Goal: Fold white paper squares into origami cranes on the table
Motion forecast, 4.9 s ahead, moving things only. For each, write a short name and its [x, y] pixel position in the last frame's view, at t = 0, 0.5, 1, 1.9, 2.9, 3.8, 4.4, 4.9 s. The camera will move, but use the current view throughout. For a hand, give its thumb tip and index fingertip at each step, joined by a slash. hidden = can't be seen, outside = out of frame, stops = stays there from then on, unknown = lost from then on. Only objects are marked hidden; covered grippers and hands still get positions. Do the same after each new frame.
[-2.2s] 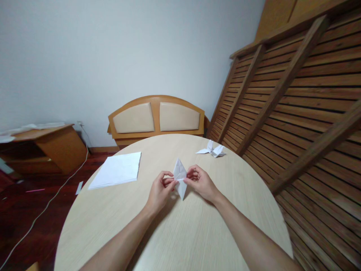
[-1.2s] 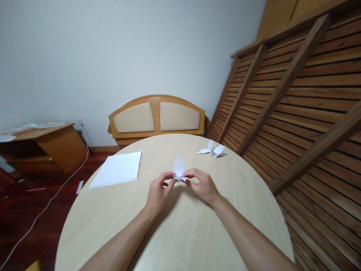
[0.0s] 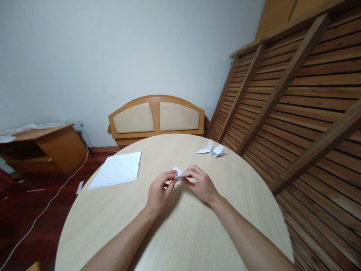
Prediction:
left hand: [175, 180]/[179, 177] [176, 179]/[176, 175] [176, 179]/[176, 175] [174, 178]/[174, 178] [174, 177]/[172, 176] [175, 176]/[172, 177] [177, 180]/[173, 179] [177, 179]/[174, 180]
right hand: [184, 178]/[180, 177] [182, 179]/[178, 176] [183, 179]/[180, 176] [188, 171]/[186, 172] [190, 170]/[191, 166] [189, 171]/[190, 170] [191, 170]/[191, 167] [192, 169]/[192, 169]

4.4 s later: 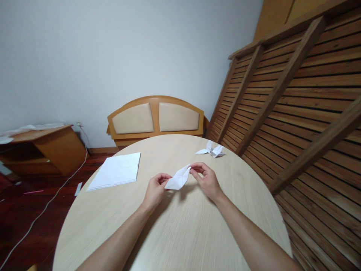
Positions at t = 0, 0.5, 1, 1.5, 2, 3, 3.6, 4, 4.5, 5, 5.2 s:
white origami crane: [179, 179] [180, 181] [180, 184] [181, 184] [182, 182] [183, 185] [180, 181] [178, 178] [180, 191] [179, 195] [179, 196]
left hand: [176, 181]/[172, 180] [176, 180]/[173, 181] [179, 185]/[175, 184] [178, 186]/[174, 184] [178, 183]/[174, 183] [178, 186]/[174, 186] [175, 181]/[174, 182] [175, 178]/[170, 179] [171, 177]/[172, 169] [172, 179]/[177, 174] [173, 180]/[177, 175]
right hand: [190, 170]/[190, 167] [191, 170]/[191, 169] [191, 170]/[191, 166] [190, 172]/[189, 166] [190, 170]/[191, 170] [192, 172]/[193, 171] [187, 173]/[186, 172] [184, 177]/[182, 175] [183, 184]/[181, 186] [182, 189]/[181, 192] [182, 189]/[181, 192]

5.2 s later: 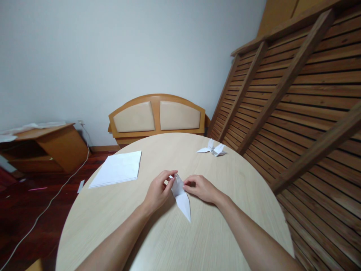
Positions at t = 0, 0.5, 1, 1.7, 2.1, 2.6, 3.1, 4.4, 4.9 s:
left hand: [174, 178]/[179, 173] [171, 183]/[177, 177] [174, 179]/[177, 172] [175, 180]/[180, 178] [175, 181]/[178, 177] [173, 186]/[176, 185] [176, 182]/[176, 184] [179, 181]/[180, 182] [180, 182]/[182, 183]
right hand: [183, 188]/[182, 190] [183, 188]/[183, 191] [183, 188]/[182, 191] [183, 187]/[182, 190] [183, 188]/[182, 190] [183, 188]/[182, 191] [183, 188]/[182, 191] [182, 180]/[174, 178] [183, 180]/[176, 178]

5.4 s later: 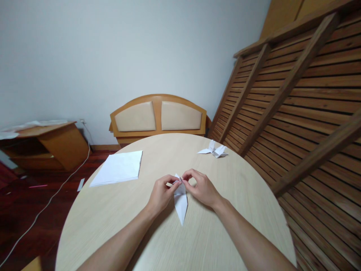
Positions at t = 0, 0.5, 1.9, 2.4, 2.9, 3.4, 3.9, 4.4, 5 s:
white origami crane: [180, 196] [181, 195] [183, 196] [183, 197] [183, 196] [183, 190] [183, 180] [183, 174] [180, 172]
left hand: [181, 182]/[182, 182] [180, 182]/[181, 184] [181, 182]/[182, 184] [181, 183]/[183, 185] [180, 184]/[181, 184] [178, 183]/[179, 186] [173, 176]/[174, 176] [178, 180]/[177, 176] [179, 179]/[178, 179]
right hand: [184, 181]/[183, 180] [184, 182]/[181, 183] [182, 181]/[181, 182] [183, 181]/[183, 183] [184, 181]/[182, 183] [189, 177]/[185, 177] [187, 180]/[185, 175] [188, 175]/[187, 176] [183, 179]/[184, 182]

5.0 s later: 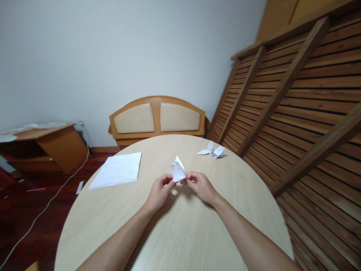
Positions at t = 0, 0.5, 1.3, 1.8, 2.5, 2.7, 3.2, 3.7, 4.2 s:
white origami crane: [179, 173] [179, 174] [177, 176] [178, 177] [180, 174] [180, 174] [199, 167] [218, 161] [217, 160]
left hand: [178, 180]/[178, 180] [179, 181]/[178, 180] [180, 182]/[181, 185] [180, 181]/[178, 187] [178, 179]/[178, 182] [178, 180]/[178, 183] [179, 190]/[180, 183] stops
right hand: [182, 180]/[183, 183] [181, 179]/[183, 184] [180, 181]/[182, 185] [181, 180]/[183, 185] [185, 178]/[184, 178] [190, 172]/[188, 168] [208, 159]/[209, 163] [228, 157]/[227, 159] [224, 155]/[224, 157]

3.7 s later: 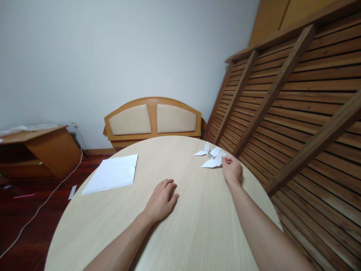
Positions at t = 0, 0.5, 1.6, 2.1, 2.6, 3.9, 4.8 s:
white paper square: [113, 173] [113, 173] [113, 173] [116, 172] [161, 194] [179, 197] [176, 190]
left hand: [177, 194]/[177, 187] [177, 194]/[178, 187] [134, 176]/[128, 170] [135, 173]/[135, 176] [188, 206]/[186, 206] [171, 192]/[170, 178] [173, 200]/[176, 184]
right hand: [224, 158]/[223, 160] [220, 156]/[220, 158] [187, 179]/[188, 173] [188, 179]/[188, 173] [185, 179]/[185, 175] [181, 185]/[184, 173] [176, 187]/[178, 174]

